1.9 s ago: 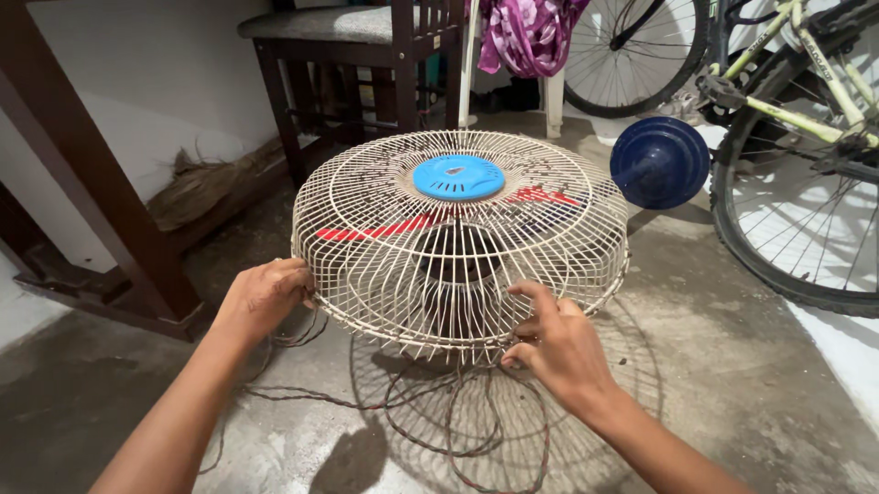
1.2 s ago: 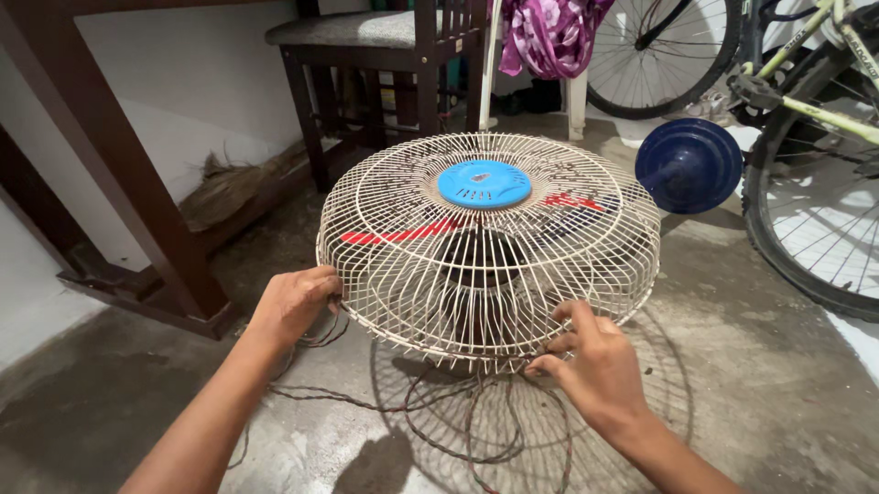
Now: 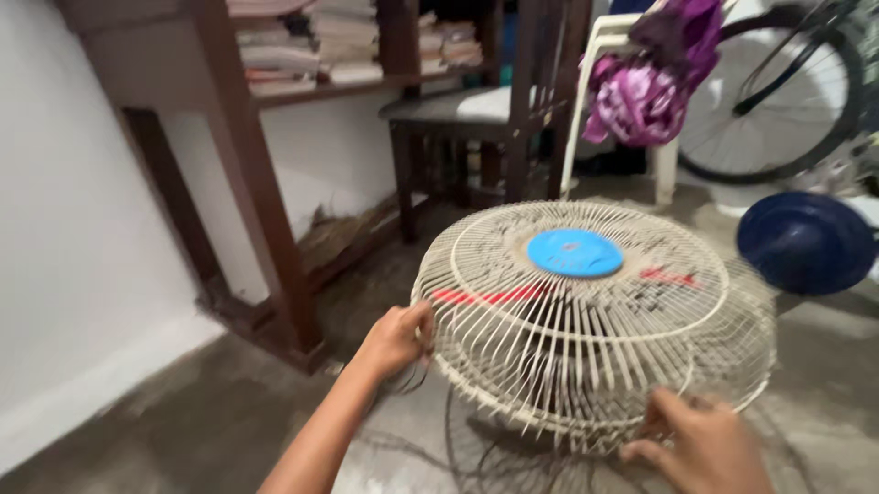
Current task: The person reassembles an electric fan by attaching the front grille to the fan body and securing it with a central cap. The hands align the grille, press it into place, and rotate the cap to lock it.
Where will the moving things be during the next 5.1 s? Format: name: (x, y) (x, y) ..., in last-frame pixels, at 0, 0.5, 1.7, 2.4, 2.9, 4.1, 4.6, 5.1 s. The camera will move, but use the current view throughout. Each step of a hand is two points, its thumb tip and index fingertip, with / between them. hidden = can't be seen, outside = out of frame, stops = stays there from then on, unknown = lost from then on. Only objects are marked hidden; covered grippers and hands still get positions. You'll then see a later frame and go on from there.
pedestal fan with white wire grille and blue cap: (577, 292) (578, 269) (554, 296) (565, 296) (561, 305) (534, 331) (532, 338) (532, 342)
left hand: (425, 344)/(425, 336) (511, 190)/(491, 176) (421, 246)/(426, 285) (450, 238)/(457, 266) (447, 233)/(440, 253) (429, 231)/(420, 251) (425, 240)/(416, 257) (427, 244)/(415, 260)
right hand: (631, 453)/(661, 425) (700, 180)/(720, 176) (735, 260)/(706, 298) (712, 261)/(694, 285) (734, 310)/(714, 333) (696, 404)/(680, 404) (690, 408)/(679, 396) (732, 396)/(711, 398)

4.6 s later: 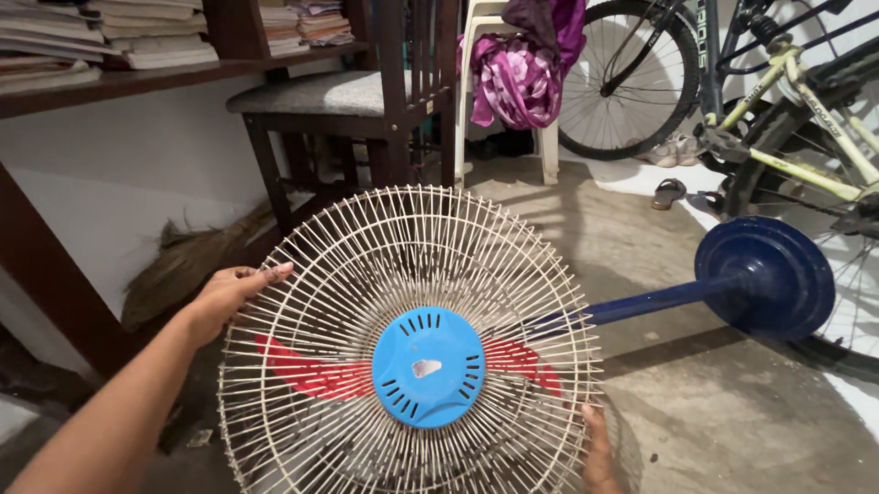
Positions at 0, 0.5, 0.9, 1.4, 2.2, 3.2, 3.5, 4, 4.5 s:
pedestal fan with white wire grille and blue cap: (426, 366) (427, 369) (418, 384) (416, 386) (414, 390) (394, 350) (394, 345) (410, 345) (408, 355)
left hand: (281, 270)/(275, 290) (283, 275)/(275, 293) (269, 281)/(262, 299) (275, 268)/(270, 284) (286, 257)/(290, 263) (286, 273)/(296, 246) (284, 271)/(303, 250) (460, 191)/(462, 192) (479, 225)/(454, 228)
right hand: (589, 411)/(578, 396) (624, 387)/(606, 390) (610, 309)/(593, 321) (609, 317)/(606, 324) (677, 361)/(676, 359) (498, 241)/(521, 235) (501, 241)/(526, 234) (494, 210)/(507, 228) (505, 224)/(510, 227)

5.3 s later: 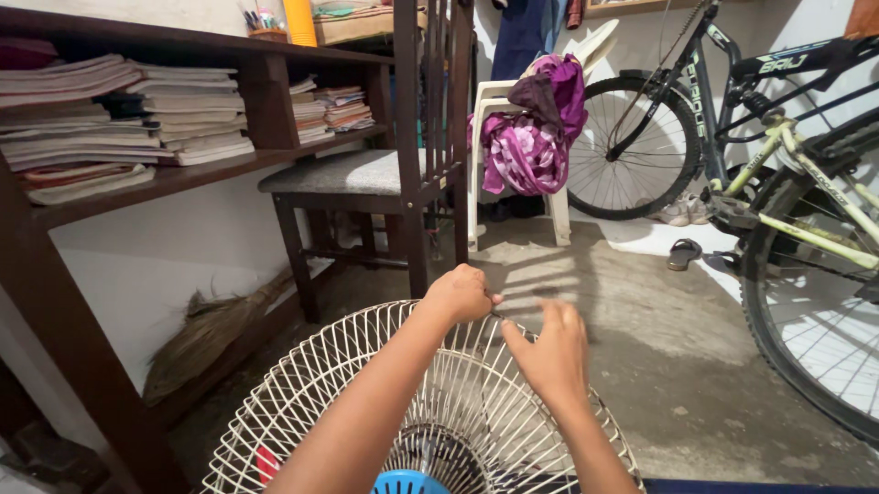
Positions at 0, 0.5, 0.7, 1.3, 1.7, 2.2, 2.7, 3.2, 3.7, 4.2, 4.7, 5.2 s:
pedestal fan with white wire grille and blue cap: (415, 450) outside outside outside outside outside outside outside (382, 485) outside outside (405, 490)
left hand: (502, 298)/(479, 298) (491, 301)/(486, 300) (590, 421)/(588, 416) (633, 487)/(628, 478) (636, 484)/(611, 480) (625, 490)/(603, 482) (628, 479)/(611, 475) (631, 465)/(622, 468) (264, 359)/(248, 338) (215, 393)/(211, 416) (195, 414)/(217, 437) outside
right hand: (506, 319)/(536, 303) (634, 362)/(614, 383) (646, 477)/(626, 478) (632, 488)/(621, 485) (635, 453)/(629, 482) (625, 489)/(618, 486) (625, 490)/(617, 478) (648, 486)/(611, 466) (625, 474)/(606, 456) (633, 481)/(601, 462) (641, 488)/(605, 491) outside

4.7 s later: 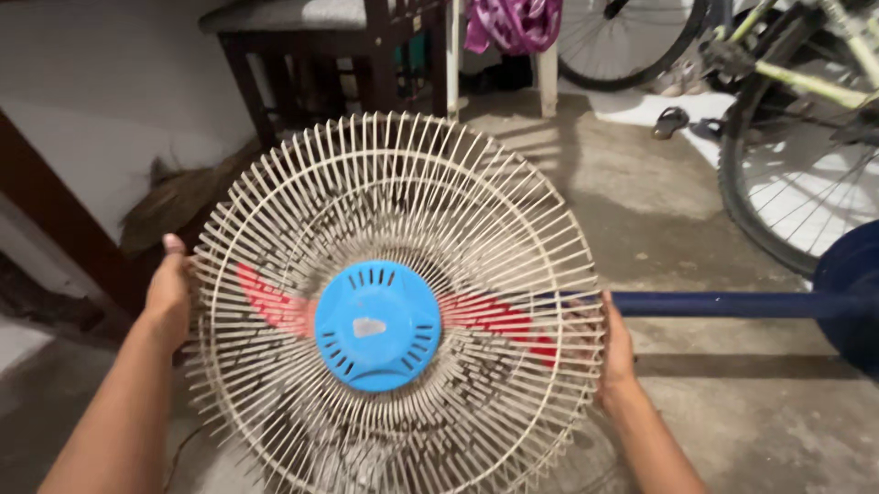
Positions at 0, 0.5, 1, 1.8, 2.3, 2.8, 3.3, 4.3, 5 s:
pedestal fan with white wire grille and blue cap: (380, 322) (390, 306) (404, 275) (420, 242) (410, 244) (416, 236) (413, 260) (405, 248) (429, 271)
left hand: (169, 243)/(199, 270) (193, 326)/(224, 328) (174, 266)/(205, 268) (215, 274)/(239, 265) (216, 285)/(234, 277) (220, 292)/(233, 284) (223, 311)/(233, 311) (212, 279)/(209, 286) (236, 162)/(249, 176)
right hand: (607, 294)/(573, 303) (618, 329)/(588, 315) (621, 278)/(593, 278) (596, 237)/(580, 241) (595, 238)/(579, 248) (559, 232)/(591, 246) (553, 240)/(567, 240) (507, 189)/(581, 121) (307, 137)/(335, 144)

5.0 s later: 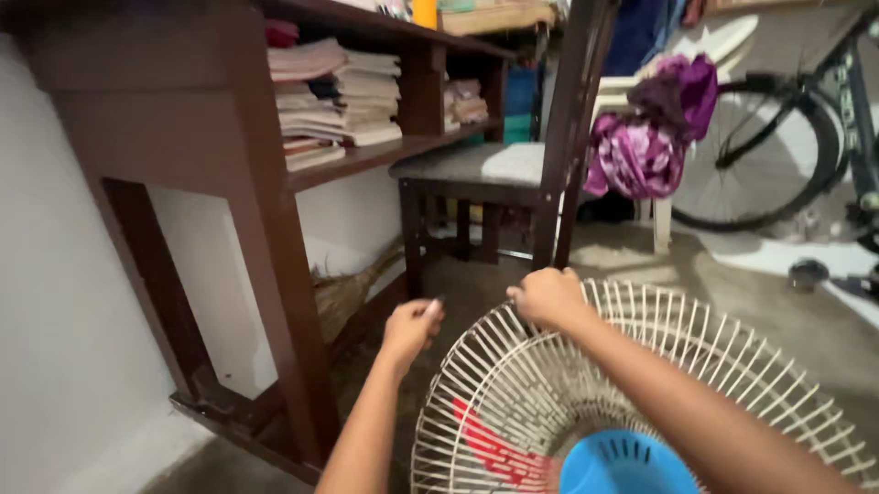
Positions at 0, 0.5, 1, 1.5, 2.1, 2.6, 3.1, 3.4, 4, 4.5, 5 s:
pedestal fan with white wire grille and blue cap: (618, 436) (616, 427) (617, 426) (608, 475) (608, 465) (615, 481) (623, 484) (628, 488) (601, 439) (603, 424) (608, 432)
left hand: (438, 305)/(441, 315) (483, 304)/(481, 303) (487, 308)/(489, 307) (440, 338)/(442, 337) (395, 463)/(403, 462) (402, 484)/(410, 468) (407, 488)/(414, 469) (410, 487)/(408, 471) (426, 328)/(421, 331) (484, 308)/(477, 305) (485, 313)/(481, 321)
right hand: (506, 294)/(523, 300) (533, 291)/(534, 289) (534, 294)/(534, 294) (532, 297)/(524, 287) (409, 409)/(413, 403) (412, 407)/(421, 405) (407, 420)/(419, 410) (414, 426)/(414, 412) (562, 294)/(566, 287) (560, 284)/(560, 282) (565, 294)/(563, 299)

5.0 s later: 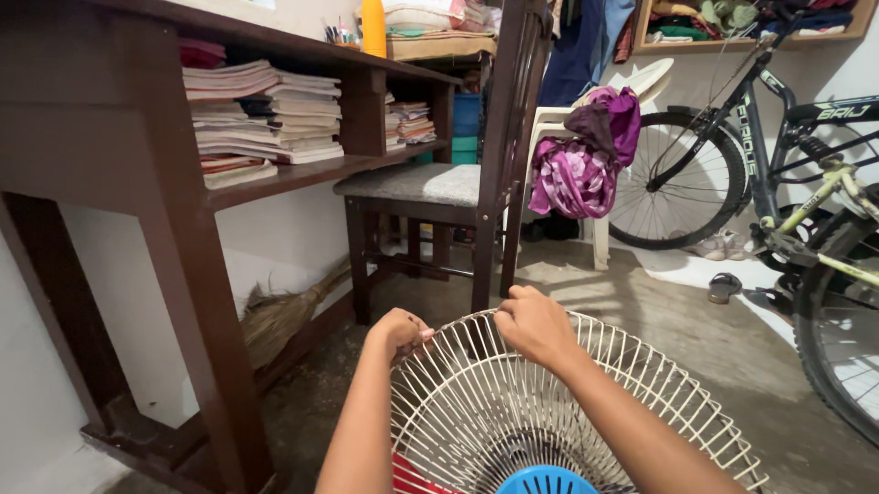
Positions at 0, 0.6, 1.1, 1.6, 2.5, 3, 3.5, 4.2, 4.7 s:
pedestal fan with white wire grille and blue cap: (549, 446) (547, 464) (542, 452) (562, 493) outside outside outside outside outside
left hand: (434, 333)/(431, 342) (432, 332)/(429, 343) (428, 336)/(421, 341) (352, 436)/(364, 429) (359, 459)/(371, 456) (354, 461)/(363, 458) outside/(357, 485) outside/(359, 490) outside
right hand: (503, 312)/(504, 317) (496, 323)/(505, 329) (495, 321)/(496, 321) (507, 307)/(515, 310) (346, 480)/(360, 469) (342, 487)/(356, 479) (335, 431)/(324, 411) (444, 368)/(451, 338) (443, 369)/(448, 339)

